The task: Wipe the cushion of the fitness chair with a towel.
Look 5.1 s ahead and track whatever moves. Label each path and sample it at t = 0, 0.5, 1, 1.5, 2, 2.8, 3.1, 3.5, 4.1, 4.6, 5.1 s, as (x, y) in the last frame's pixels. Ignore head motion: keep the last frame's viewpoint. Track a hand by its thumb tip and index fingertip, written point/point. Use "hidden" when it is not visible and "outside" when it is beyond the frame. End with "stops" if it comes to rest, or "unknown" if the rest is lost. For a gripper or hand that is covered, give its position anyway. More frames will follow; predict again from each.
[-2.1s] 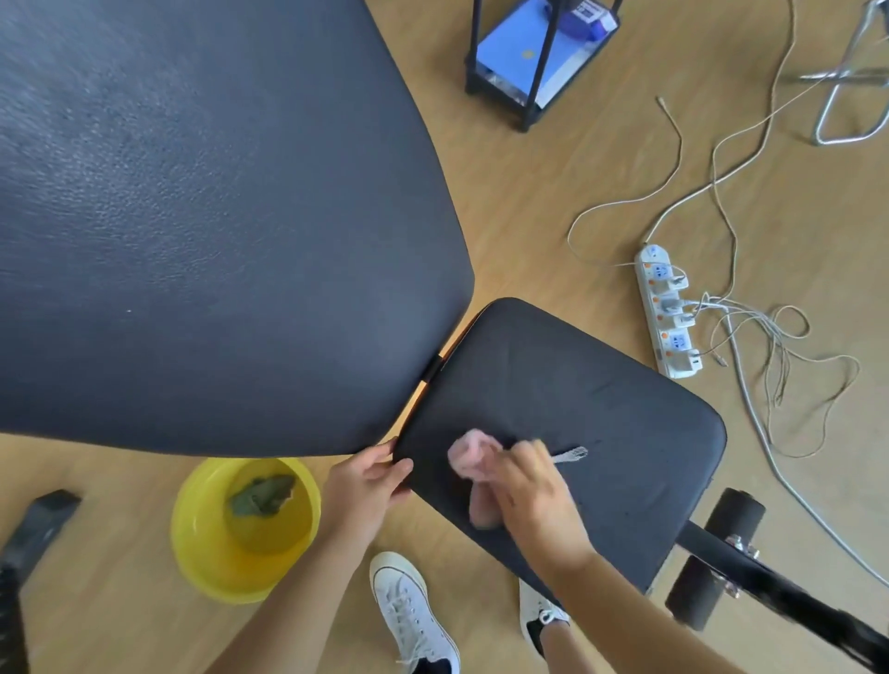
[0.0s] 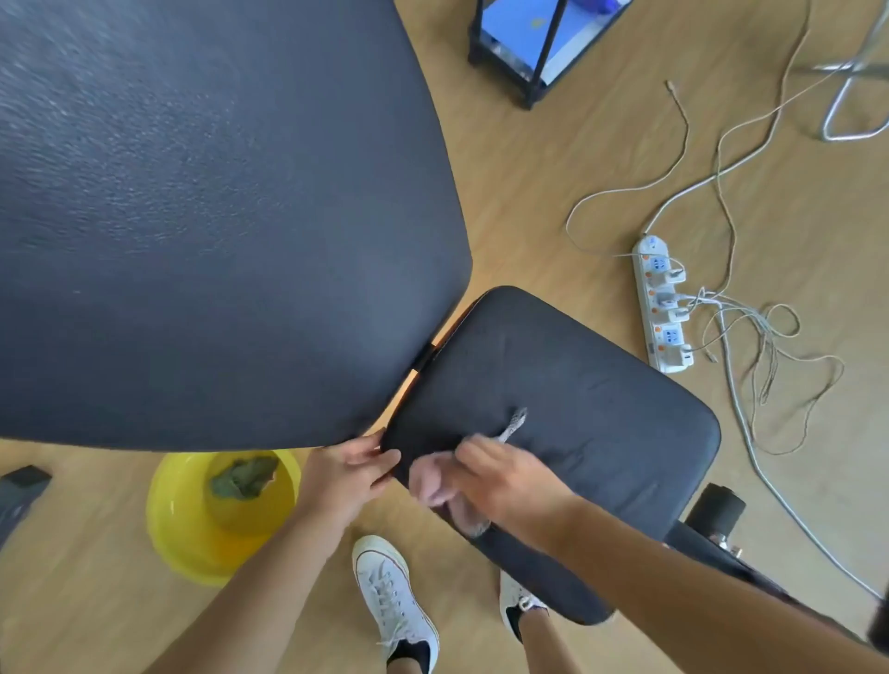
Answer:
pink towel: (442, 486) (486, 305) (616, 334) (678, 380) (618, 356) (661, 551) (622, 600) (511, 579) (459, 531) (609, 630) (713, 469)
left hand: (396, 456)/(387, 437) (398, 456)/(389, 440) (395, 447)/(382, 428) (394, 449)/(378, 436) (394, 455)/(367, 443) (399, 457)/(370, 436) (396, 456)/(370, 436) (397, 452)/(371, 433) (396, 452)/(389, 452) (395, 452)/(374, 438) (396, 451)/(373, 434)
right hand: (461, 449)/(453, 467) (499, 319)/(497, 318) (597, 350)/(595, 342) (653, 393)/(691, 394) (598, 358)/(645, 372) (635, 530)/(658, 578) (603, 569)/(598, 602) (520, 532)/(474, 544) (435, 516)/(437, 504) (573, 598)/(559, 606) (676, 458)/(691, 510)

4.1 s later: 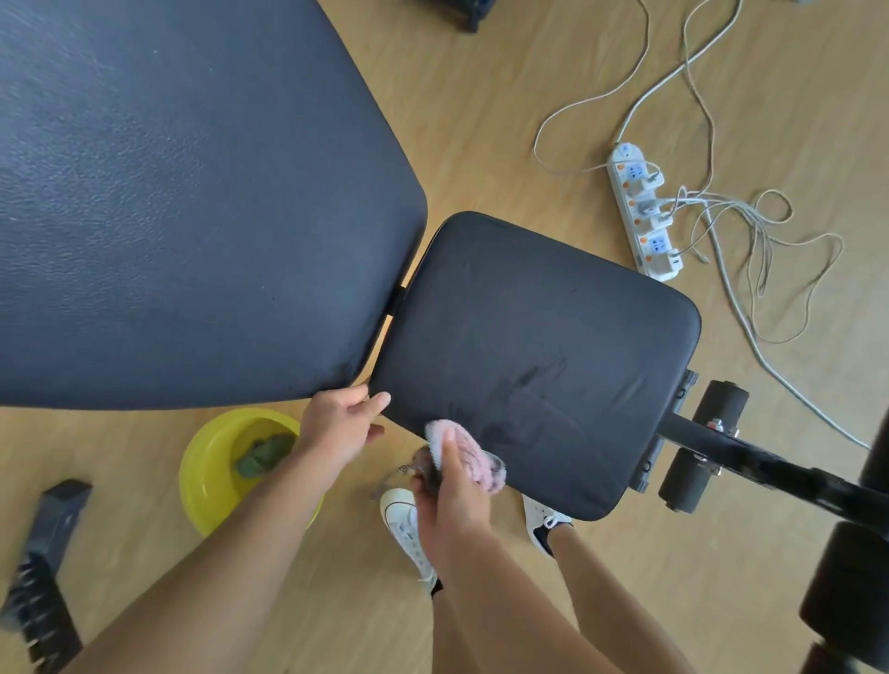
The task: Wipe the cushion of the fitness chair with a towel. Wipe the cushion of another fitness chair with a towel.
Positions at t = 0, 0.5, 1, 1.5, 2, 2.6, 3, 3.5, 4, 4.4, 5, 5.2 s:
pink towel: (460, 459) (614, 521) (694, 354) (495, 524) (255, 622) outside outside outside outside outside outside outside
left hand: (386, 396)/(381, 399) (385, 397)/(366, 389) (386, 395)/(363, 386) (394, 471)/(394, 450) outside/(193, 666) outside outside outside outside outside outside outside
right hand: (435, 449)/(435, 438) (576, 499)/(566, 510) (658, 351)/(678, 398) (487, 534)/(499, 547) (280, 614)/(209, 619) outside outside outside outside outside outside outside

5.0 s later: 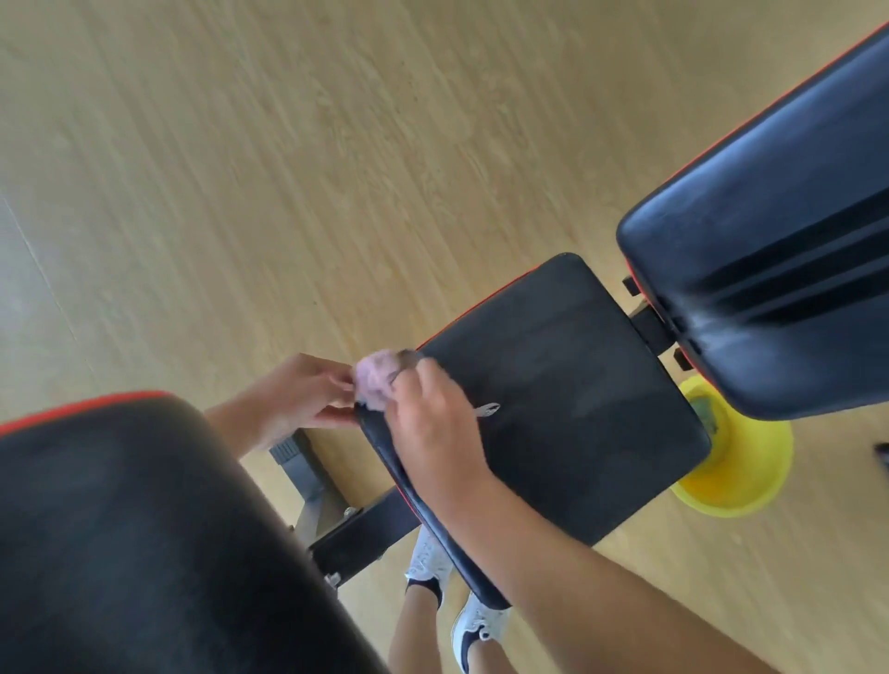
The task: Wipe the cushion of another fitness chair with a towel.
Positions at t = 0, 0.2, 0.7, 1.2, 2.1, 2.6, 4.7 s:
pink towel: (381, 378) (452, 350) (533, 401) (507, 565) (367, 381) (462, 300) (441, 518)
left hand: (339, 405)/(380, 389) (326, 403)/(386, 388) (383, 410)/(392, 386) (384, 405)/(388, 379) (374, 408)/(380, 389) (378, 406)/(379, 386) (381, 403)/(378, 384)
right hand: (418, 387)/(408, 395) (493, 336)/(486, 347) (572, 400)/(570, 419) (560, 526)/(552, 562) (393, 364)/(405, 376) (508, 289)/(509, 298) (398, 523)/(402, 525)

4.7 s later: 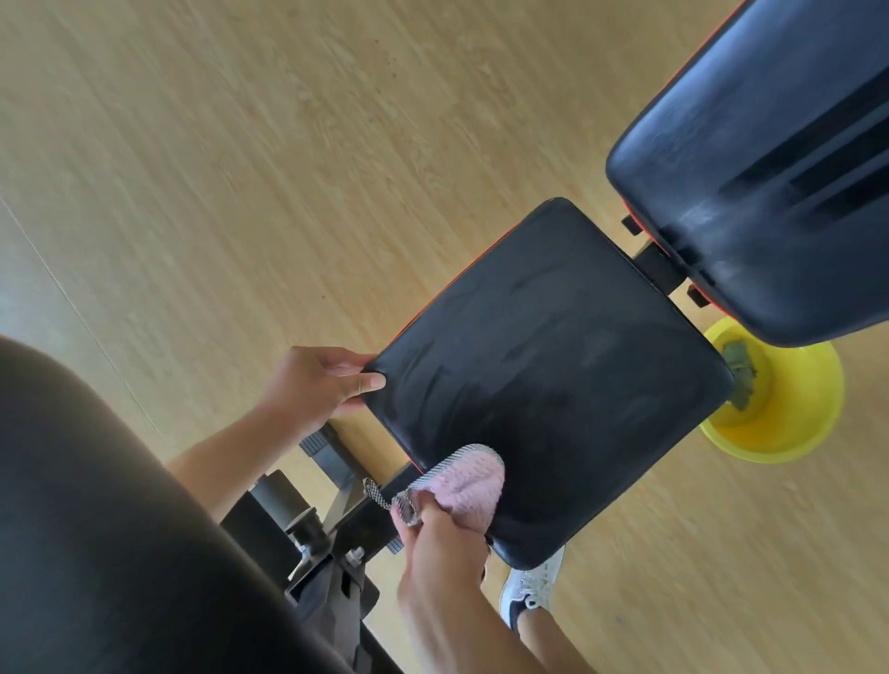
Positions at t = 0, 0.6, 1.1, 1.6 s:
pink towel: (458, 488) (403, 428) (474, 487) (545, 547)
right hand: (416, 497)/(420, 498) (372, 445)/(368, 449) unknown

